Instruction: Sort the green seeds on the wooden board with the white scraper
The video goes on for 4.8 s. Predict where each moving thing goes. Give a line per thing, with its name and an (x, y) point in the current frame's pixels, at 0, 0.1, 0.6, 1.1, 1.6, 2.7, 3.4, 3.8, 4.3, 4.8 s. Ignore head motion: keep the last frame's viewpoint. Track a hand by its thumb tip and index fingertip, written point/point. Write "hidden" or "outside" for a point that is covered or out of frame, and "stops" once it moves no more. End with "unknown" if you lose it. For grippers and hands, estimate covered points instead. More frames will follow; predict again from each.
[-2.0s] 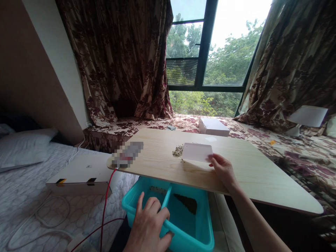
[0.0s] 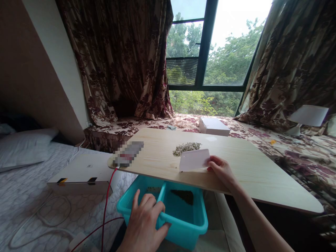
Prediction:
white plastic scraper: (194, 160) (195, 161) (206, 161) (197, 161) (190, 169) (198, 153) (192, 157) (196, 155) (186, 162) (182, 164)
teal two-compartment bin: (163, 208) (163, 208) (161, 207) (160, 208) (159, 208) (179, 209) stops
left hand: (160, 218)/(163, 217) (160, 218)/(163, 218) (159, 219)/(162, 217) (158, 218)/(161, 216) (157, 217)/(159, 216) (187, 232)/(178, 223) (182, 237)/(175, 223) (183, 236)/(177, 222) (182, 232)/(179, 225) (184, 234)/(178, 225)
right hand: (209, 162)/(206, 163) (210, 162)/(206, 163) (219, 169)/(217, 168) (210, 170)/(208, 169) (204, 173)/(202, 174) (208, 159)/(205, 157) (203, 162)/(200, 160) (207, 162)/(204, 161) (198, 169)/(195, 167) (195, 169)/(192, 168)

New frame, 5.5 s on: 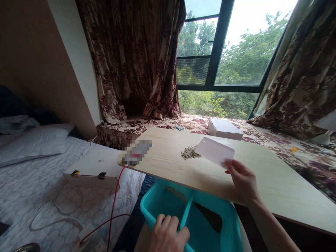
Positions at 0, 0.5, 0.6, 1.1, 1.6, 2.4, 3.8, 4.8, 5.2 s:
white plastic scraper: (215, 150) (214, 154) (213, 154) (212, 155) (211, 155) (213, 157) (211, 155) stops
teal two-compartment bin: (188, 217) (177, 213) (177, 213) (176, 215) (174, 216) (173, 215) stops
left hand: (183, 235)/(181, 238) (174, 234)/(176, 230) (173, 233)/(176, 229) (170, 237)/(175, 230) (167, 235)/(173, 230) (167, 234)/(173, 229) stops

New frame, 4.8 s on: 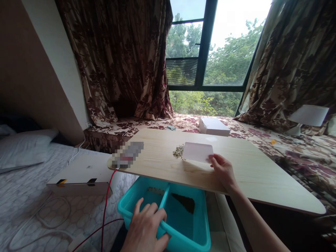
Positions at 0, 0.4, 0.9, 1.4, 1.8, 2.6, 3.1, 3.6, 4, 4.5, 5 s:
white plastic scraper: (198, 153) (199, 152) (199, 152) (199, 152) (199, 153) (197, 152) (196, 152) (192, 153) (200, 151) (201, 154) (198, 162)
right hand: (210, 155)/(207, 156) (211, 155)/(208, 157) (211, 156)/(208, 157) (210, 155)/(208, 157) (211, 156)/(209, 157) (207, 154)/(205, 156) (208, 155)/(206, 157) (204, 156)/(202, 156) (210, 154)/(208, 155) (211, 157)/(209, 158) (211, 164)/(209, 166)

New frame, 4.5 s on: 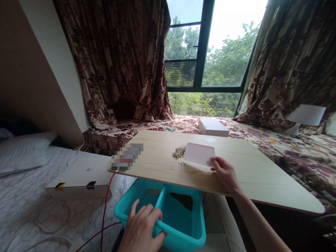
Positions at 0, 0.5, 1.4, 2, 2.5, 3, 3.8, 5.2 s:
white plastic scraper: (200, 155) (197, 163) (192, 157) (198, 157) (203, 151) (200, 152) stops
right hand: (210, 158)/(208, 159) (210, 165)/(208, 168) (203, 158)/(202, 160) (211, 161)/(209, 161) (213, 156)/(211, 154) (210, 156)/(209, 155) stops

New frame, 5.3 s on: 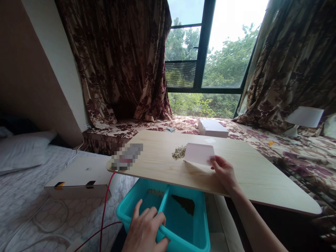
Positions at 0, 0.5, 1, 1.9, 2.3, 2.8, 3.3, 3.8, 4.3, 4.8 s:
white plastic scraper: (200, 154) (198, 155) (196, 156) (193, 167) (204, 154) (201, 154) (200, 154) (196, 156) stops
left hand: (157, 234)/(163, 229) (157, 233)/(163, 228) (156, 230)/(162, 227) (153, 226)/(157, 225) (154, 226)/(157, 224) (154, 228)/(159, 224) (153, 229)/(159, 225) (154, 230)/(159, 226) stops
right hand: (210, 157)/(209, 157) (209, 158)/(207, 158) (207, 158)/(206, 159) (206, 172)/(203, 171) (214, 161)/(213, 159) (211, 160)/(209, 159) (210, 160)/(207, 159) (209, 162)/(206, 160) stops

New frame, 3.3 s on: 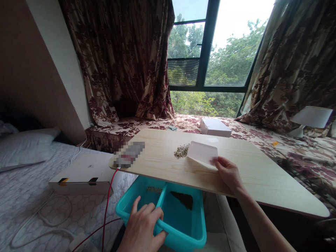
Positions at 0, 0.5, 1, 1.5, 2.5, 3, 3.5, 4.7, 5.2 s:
white plastic scraper: (203, 153) (199, 155) (201, 156) (199, 155) (194, 171) (198, 156) (196, 157) (186, 169) (202, 152)
teal two-compartment bin: (162, 211) (163, 211) (163, 211) (163, 211) (179, 212) (178, 212) (178, 212) (177, 212) (170, 212)
left hand: (156, 227)/(161, 224) (156, 228)/(161, 225) (157, 229)/(162, 225) (158, 229)/(164, 225) (175, 230)/(179, 227) (173, 231)/(177, 227) (173, 231)/(177, 228) (173, 230)/(177, 226) (164, 228)/(169, 225)
right hand: (213, 159)/(210, 158) (212, 162)/(209, 160) (212, 161)/(210, 161) (210, 160)/(208, 159) (207, 178)/(205, 179) (209, 163)/(206, 162) (208, 163)/(205, 162) (199, 175)/(196, 176) (212, 161)/(209, 159)

